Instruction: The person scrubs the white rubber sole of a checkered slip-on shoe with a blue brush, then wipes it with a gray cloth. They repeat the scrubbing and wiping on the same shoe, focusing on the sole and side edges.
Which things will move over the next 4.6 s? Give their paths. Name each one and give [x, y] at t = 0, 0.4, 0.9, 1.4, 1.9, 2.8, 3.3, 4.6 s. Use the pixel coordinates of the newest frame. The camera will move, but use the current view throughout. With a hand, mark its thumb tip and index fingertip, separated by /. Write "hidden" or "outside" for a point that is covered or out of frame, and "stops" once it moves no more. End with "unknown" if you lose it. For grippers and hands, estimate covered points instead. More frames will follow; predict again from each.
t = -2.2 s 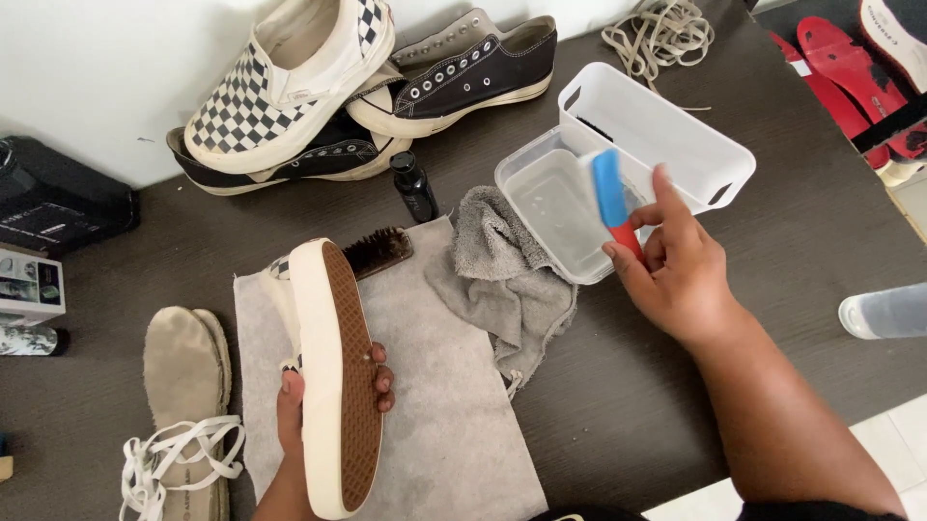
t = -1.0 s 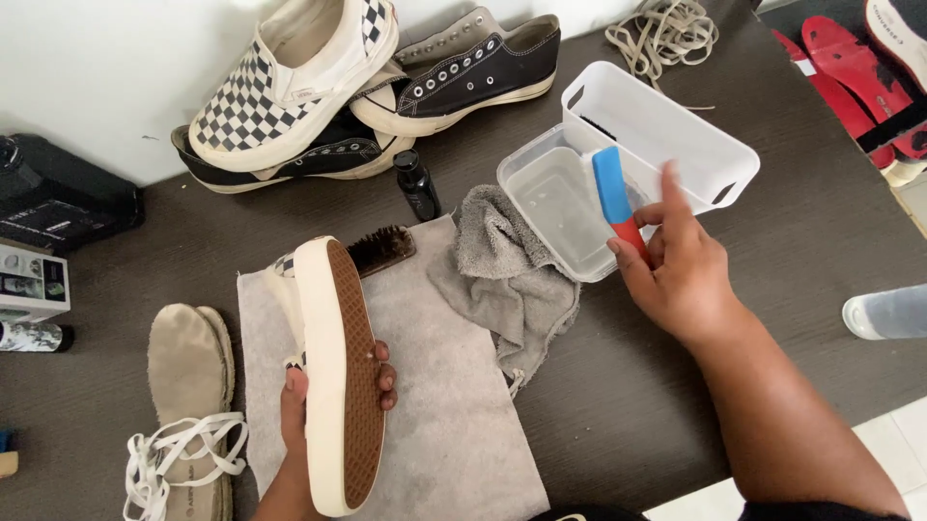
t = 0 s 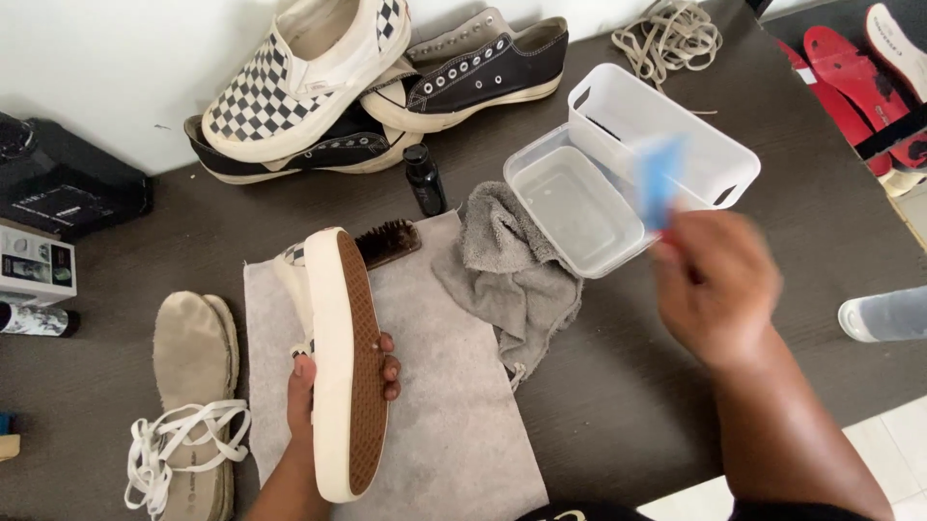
checkered slip-on shoe: [335, 360] [336, 362] [336, 361] [335, 357] [372, 359] [375, 358] [370, 351] [373, 343]
blue and red scrub brush: [660, 214] [644, 220] [666, 207] [664, 220] [598, 279] [385, 434] outside [381, 503]
left hand: [299, 359]/[374, 325] [302, 359]/[375, 327] [302, 360]/[375, 327] [302, 358]/[371, 324] [356, 363]/[391, 351] [369, 368]/[379, 333] [365, 363]/[372, 332] [381, 356]/[392, 335]
right hand: [660, 247]/[674, 218] [653, 243]/[654, 222] [677, 238]/[685, 215] [660, 241]/[670, 204] [612, 290]/[596, 264] [351, 416]/[392, 385] [335, 503]/[367, 480] [366, 418]/[383, 426]

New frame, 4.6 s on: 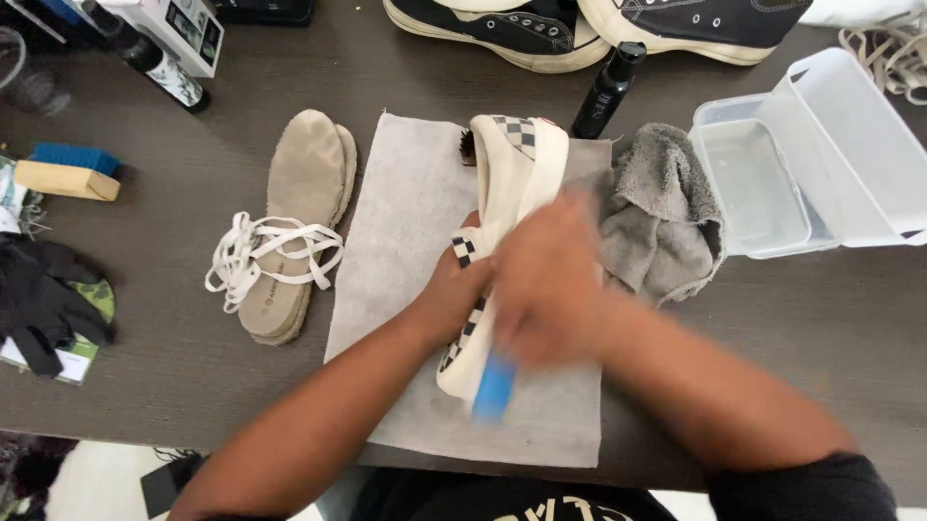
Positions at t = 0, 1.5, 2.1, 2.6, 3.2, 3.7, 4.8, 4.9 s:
checkered slip-on shoe: [500, 232] [502, 227] [494, 230] [494, 249] [495, 244] [506, 248] [504, 247] [507, 239]
blue and red scrub brush: [498, 369] [486, 397] [482, 417] [539, 293] [513, 389] [539, 303] [521, 314] [472, 422]
left hand: [512, 243]/[513, 234] [507, 241]/[510, 234] [500, 252]/[502, 225] [499, 259]/[498, 230] [505, 261]/[504, 237] [512, 258]/[504, 217] stops
right hand: [511, 283]/[524, 299] [485, 323]/[501, 328] [492, 321]/[508, 303] [543, 250]/[549, 267] [504, 336]/[520, 336] [531, 249]/[556, 259] [535, 235]/[559, 239] [500, 295]/[528, 286]

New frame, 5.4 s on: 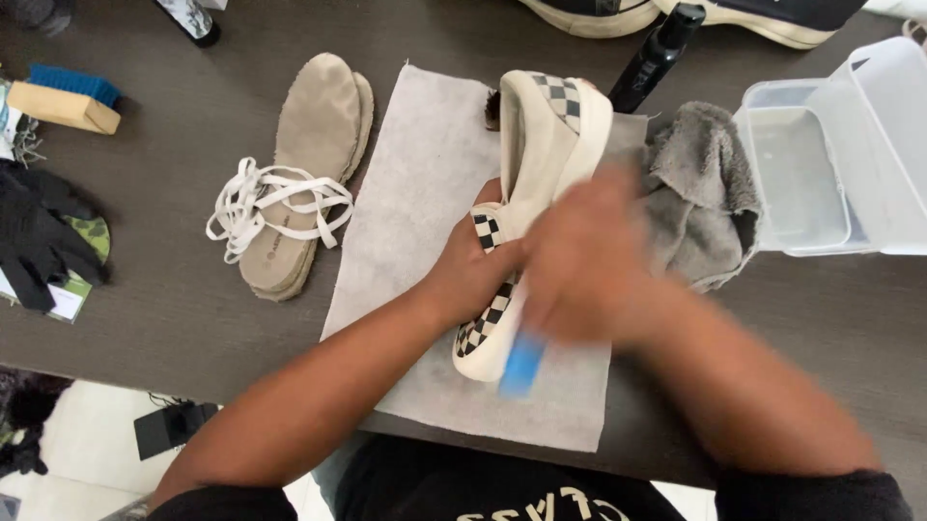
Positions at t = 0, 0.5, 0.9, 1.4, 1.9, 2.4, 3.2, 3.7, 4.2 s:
blue and red scrub brush: [526, 350] [550, 297] [518, 362] [512, 390] [575, 269] [492, 421] [529, 367] [564, 284] [495, 378]
right hand: [519, 287]/[558, 299] [566, 241]/[583, 256] [534, 292]/[543, 294] [524, 331]/[538, 320] [579, 226]/[593, 234] [580, 243]/[609, 249] [508, 354]/[519, 357] [566, 245]/[581, 251] [504, 313]/[524, 317]

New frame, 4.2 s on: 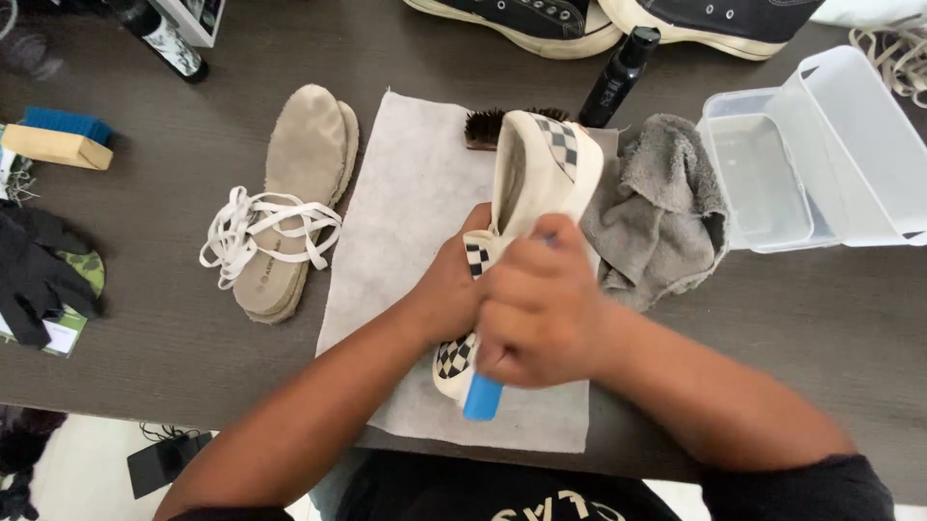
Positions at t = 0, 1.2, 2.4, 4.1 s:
checkered slip-on shoe: [510, 237] [425, 195] [418, 150] [405, 183]
blue and red scrub brush: [487, 385] [510, 228] hidden [437, 287]
gray fluffy cloth: [659, 208] [659, 208] [483, 285] [585, 238]
left hand: [515, 256]/[521, 217] [424, 171]/[450, 199] [419, 181]/[442, 161] [387, 155]/[412, 177]
right hand: [491, 322]/[512, 325] [537, 250]/[533, 246] [509, 229]/[527, 158] [810, 256]/[773, 142]

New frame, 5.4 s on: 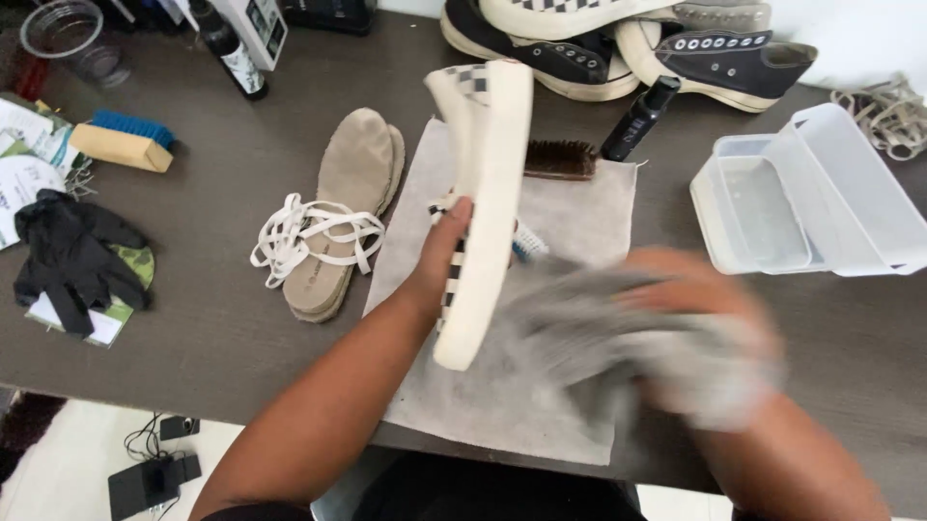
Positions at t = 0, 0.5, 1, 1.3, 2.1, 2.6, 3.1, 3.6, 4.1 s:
checkered slip-on shoe: [482, 210] [495, 228] [491, 226] [488, 242] [522, 311] [532, 300] [525, 297] [524, 287] [521, 298]
blue and red scrub brush: [530, 246] [530, 246] [558, 267] [568, 265] [626, 206] [594, 246] [614, 167] [585, 231] [604, 178]
gray fluffy cloth: [623, 340] [673, 224] [693, 170] stops
left hand: [470, 204]/[498, 211] [480, 221]/[524, 255] [475, 208]/[529, 231] [478, 212]/[532, 234] [549, 243]/[555, 264] [551, 248]/[571, 231] [537, 254]/[552, 250] [550, 225]/[563, 223] [530, 238]/[539, 245]
right hand: [654, 348]/[649, 324] [676, 218]/[706, 151] [558, 300]/[579, 273] [565, 288]/[577, 264] [590, 203]/[621, 208] [588, 211]/[595, 229] [619, 181]/[617, 191] [602, 193]/[595, 214] [609, 188]/[606, 191]

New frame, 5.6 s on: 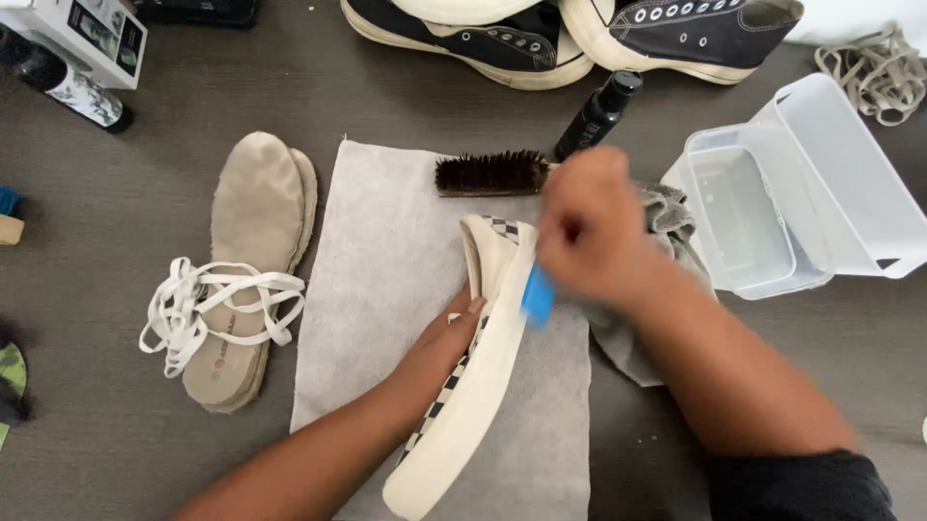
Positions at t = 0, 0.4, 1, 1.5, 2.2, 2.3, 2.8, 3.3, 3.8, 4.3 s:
blue and red scrub brush: [542, 279] [527, 311] [549, 251] [532, 366] [538, 361] [554, 263] [524, 353] [547, 270] [524, 337] [561, 284]
left hand: [484, 300]/[491, 271] [483, 278]/[473, 275] [484, 280]/[474, 272] [482, 308]/[496, 277] [489, 310]/[500, 270] [490, 305]/[490, 264] [492, 306]/[496, 264] [494, 307]/[495, 267] [490, 295]/[482, 271] [491, 303]/[493, 272]
right hand: [553, 231]/[555, 247] [538, 240]/[549, 268] [551, 213]/[563, 234] [524, 285]/[534, 297] [534, 287]/[537, 295] [569, 218]/[568, 233] [562, 258]/[554, 277] [565, 235]/[567, 248] [543, 247]/[551, 268] [573, 228]/[581, 245]

